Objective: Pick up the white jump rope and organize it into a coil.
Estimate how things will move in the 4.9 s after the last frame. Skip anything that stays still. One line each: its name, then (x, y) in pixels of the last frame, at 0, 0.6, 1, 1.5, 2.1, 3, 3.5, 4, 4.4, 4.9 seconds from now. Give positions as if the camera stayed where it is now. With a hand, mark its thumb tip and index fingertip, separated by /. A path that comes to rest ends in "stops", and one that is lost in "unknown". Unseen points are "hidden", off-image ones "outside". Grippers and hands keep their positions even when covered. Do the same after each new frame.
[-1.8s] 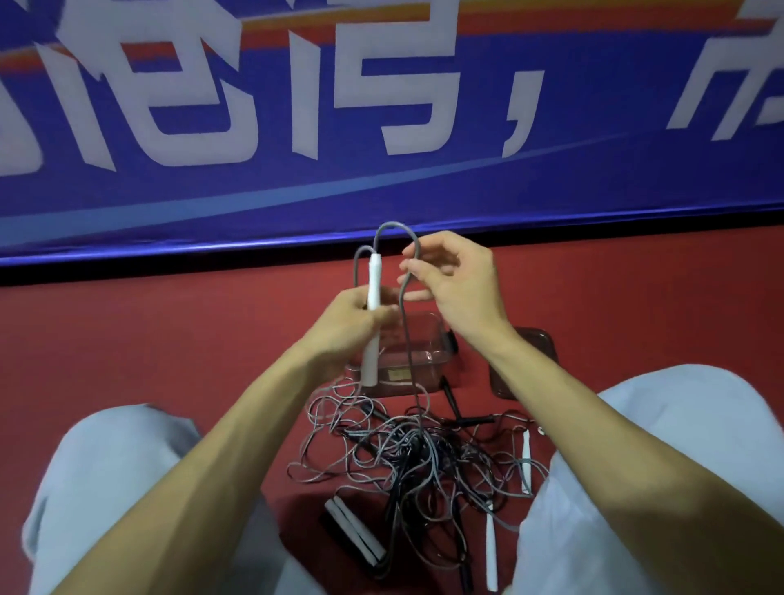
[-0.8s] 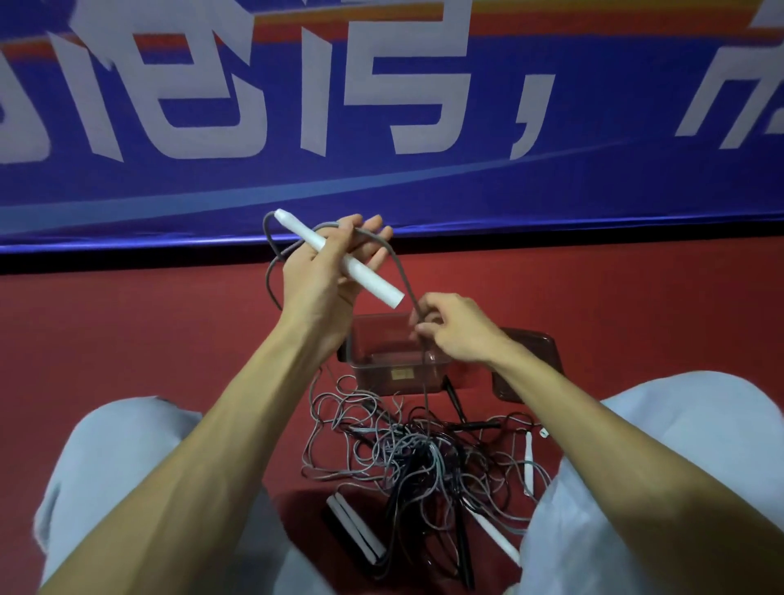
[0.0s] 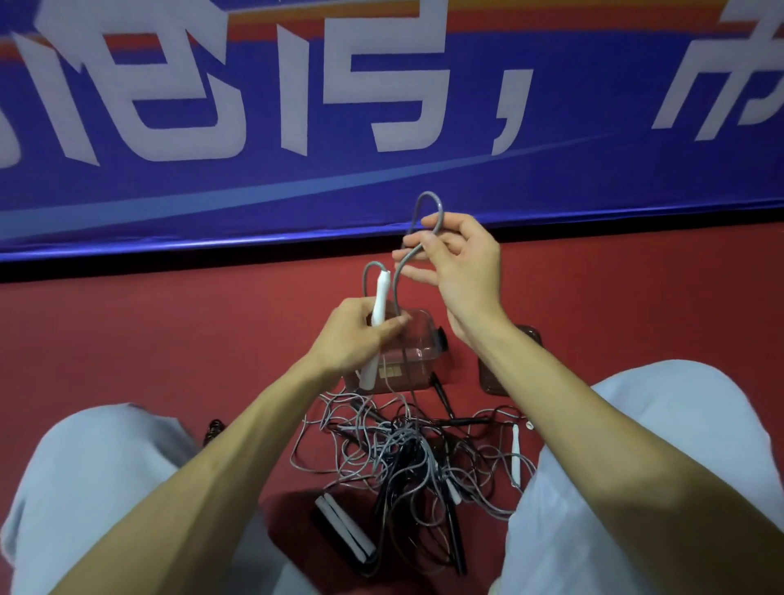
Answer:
white-handled jump rope with grey cord: (377, 319) (353, 293) (334, 276) (352, 311) (376, 327) (361, 310) (378, 316) (371, 309) (391, 311) (411, 274)
left hand: (404, 317)/(403, 329) (372, 269)/(377, 272) (344, 245)/(353, 245) (375, 298)/(383, 295) (403, 328)/(407, 335) (378, 283)/(381, 286) (397, 325)/(371, 336) (373, 309)/(362, 312) (395, 328)/(381, 325) (405, 296)/(398, 296)
right hand: (426, 236)/(425, 226) (412, 329)/(388, 317) (413, 307)/(401, 303) (430, 284)/(418, 282) (438, 247)/(433, 242) (410, 309)/(404, 307) (412, 272)/(410, 275) (387, 280)/(390, 305) (396, 271)/(428, 297) (452, 222)/(447, 247)

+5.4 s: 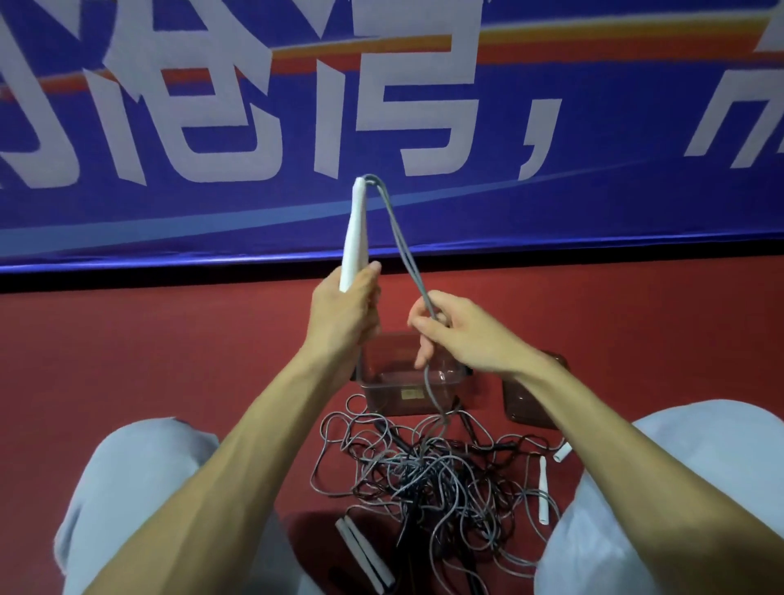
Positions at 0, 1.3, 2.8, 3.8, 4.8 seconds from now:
white-handled jump rope with grey cord: (359, 258) (434, 342) (432, 352) (445, 343) (420, 315)
left hand: (376, 265)/(369, 284) (426, 317)/(397, 371) (395, 331)/(387, 354) (427, 358)/(430, 348) (412, 333)/(401, 314)
right hand: (414, 318)/(412, 327) (439, 304)/(455, 304) (432, 318)/(429, 317) (447, 314)/(452, 336) (458, 365)/(457, 371)

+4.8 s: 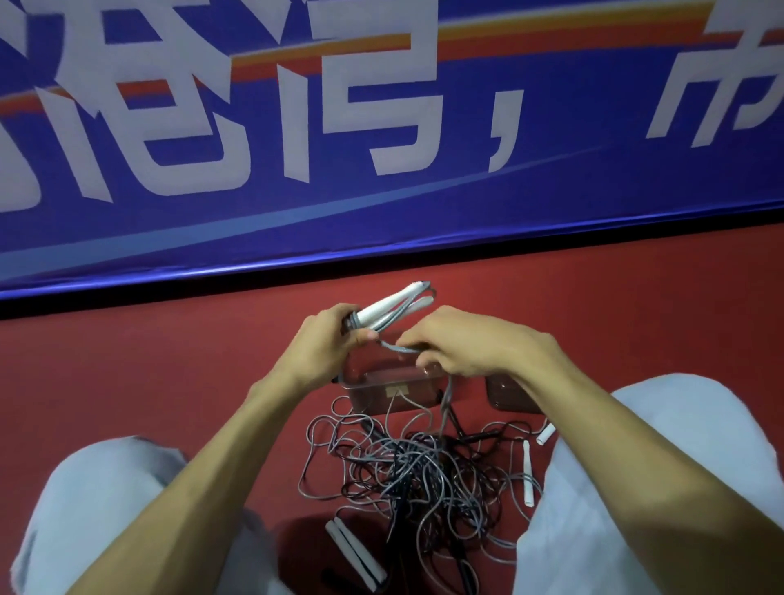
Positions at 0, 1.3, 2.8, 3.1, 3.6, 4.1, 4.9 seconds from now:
white-handled jump rope with grey cord: (382, 313) (402, 306) (400, 358) (406, 367) (413, 362) (359, 285) (385, 362)
left hand: (376, 331)/(366, 313) (374, 336)/(382, 331) (387, 380)/(384, 359) (399, 390)/(404, 362) (392, 383)/(400, 367) (359, 299)/(370, 291) (385, 382)/(380, 368)
right hand: (421, 360)/(419, 365) (427, 292)/(413, 297) (397, 330)/(410, 319) (379, 343)/(413, 324) (423, 337)/(420, 340) (402, 343)/(395, 345) (420, 343)/(374, 347)

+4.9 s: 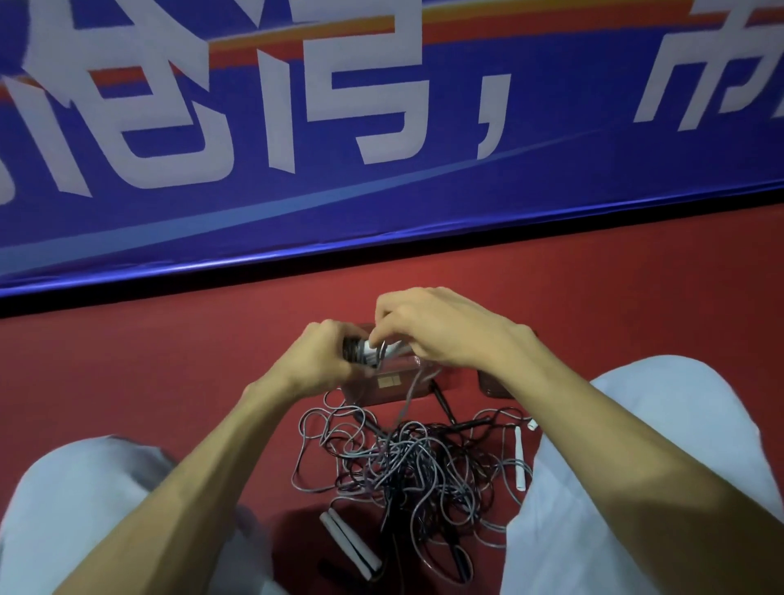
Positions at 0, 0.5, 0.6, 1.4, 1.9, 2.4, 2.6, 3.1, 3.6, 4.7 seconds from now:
white-handled jump rope with grey cord: (372, 352) (405, 361) (405, 362) (359, 287) (337, 283) (395, 372) (406, 373) (377, 301) (333, 289) (397, 360)
left hand: (373, 372)/(367, 359) (412, 390)/(398, 369) (416, 389)/(388, 372) (351, 297)/(363, 266) (337, 295)/(336, 284) (380, 386)/(377, 371) (405, 398)/(403, 372) (371, 308)/(378, 276) (335, 282)/(329, 282) (387, 378)/(403, 363)
right hand: (407, 333)/(360, 338) (379, 312)/(385, 308) (380, 314)/(387, 313) (388, 308)/(390, 326) (399, 350)/(398, 346) (383, 339)/(379, 327) (384, 338)/(395, 323) (401, 293)/(392, 300) (411, 357)/(411, 360) (385, 308)/(392, 306)

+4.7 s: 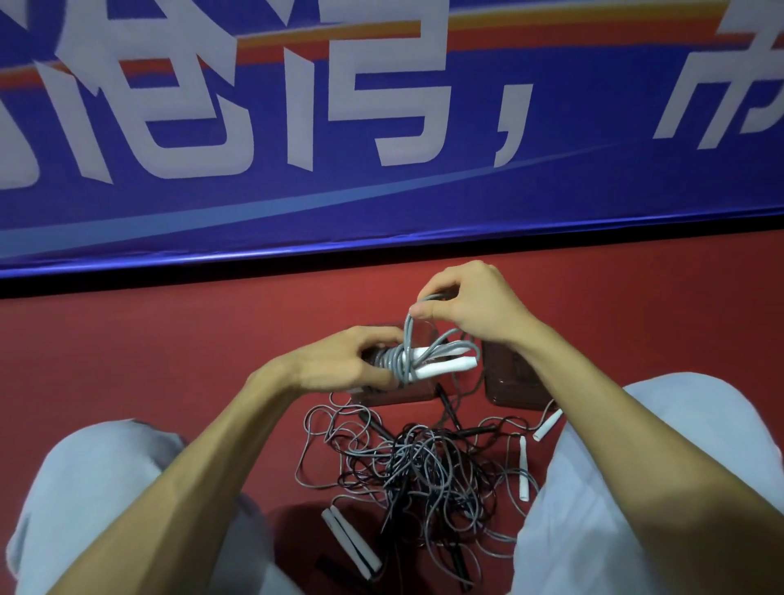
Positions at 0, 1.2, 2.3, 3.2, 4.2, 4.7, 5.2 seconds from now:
white-handled jump rope with grey cord: (416, 362) (382, 316) (379, 302) (377, 329) (379, 300) (345, 289) (375, 317)
left hand: (407, 379)/(423, 365) (393, 346)/(372, 303) (377, 294)/(391, 259) (393, 345)/(394, 322) (379, 281)/(393, 264) (351, 267)/(356, 261) (390, 335)/(379, 300)
right hand: (407, 310)/(414, 308) (427, 384)/(413, 378) (418, 285)/(413, 298) (421, 327)/(400, 328) (415, 288)/(418, 299) (411, 312)/(426, 328) (388, 345)/(414, 358)

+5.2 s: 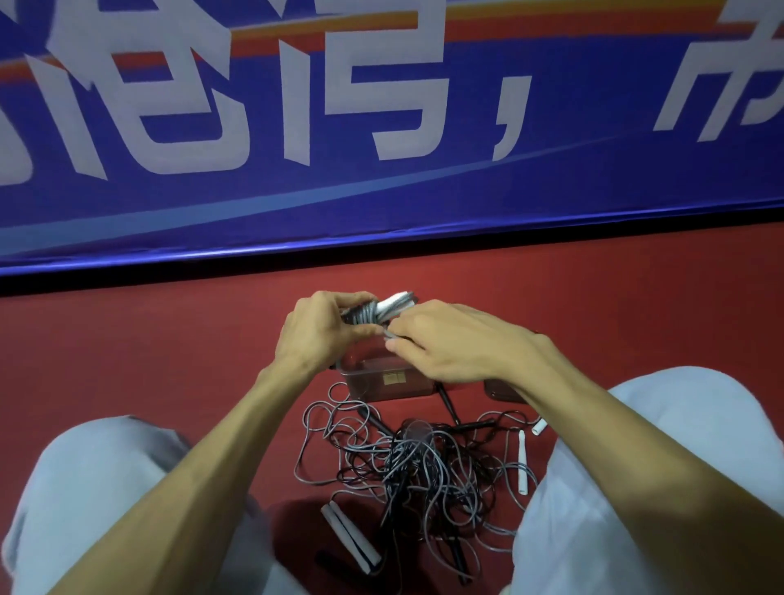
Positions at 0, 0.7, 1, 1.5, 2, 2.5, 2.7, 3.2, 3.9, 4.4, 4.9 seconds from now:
white-handled jump rope with grey cord: (371, 312) (409, 335) (409, 328) (378, 308) (366, 305) (376, 319) (383, 324) (388, 331) (382, 332) (388, 331) (378, 330)
left hand: (387, 330)/(376, 294) (434, 362)/(434, 328) (428, 338)/(428, 324) (380, 285)/(399, 268) (368, 274)/(382, 275) (383, 287)/(392, 302) (393, 290)/(402, 309) (395, 295)/(409, 318) (394, 296)/(408, 315) (395, 297)/(412, 317) (384, 300)/(389, 278)
right hand: (385, 339)/(410, 353) (408, 292)/(408, 298) (416, 286)/(410, 297) (416, 274)/(414, 308) (418, 278)/(436, 250) (401, 284)/(403, 242) (400, 285)/(406, 257) (402, 266)/(398, 264) (386, 302)/(383, 261) (412, 264)/(404, 243) (414, 276)/(412, 271)

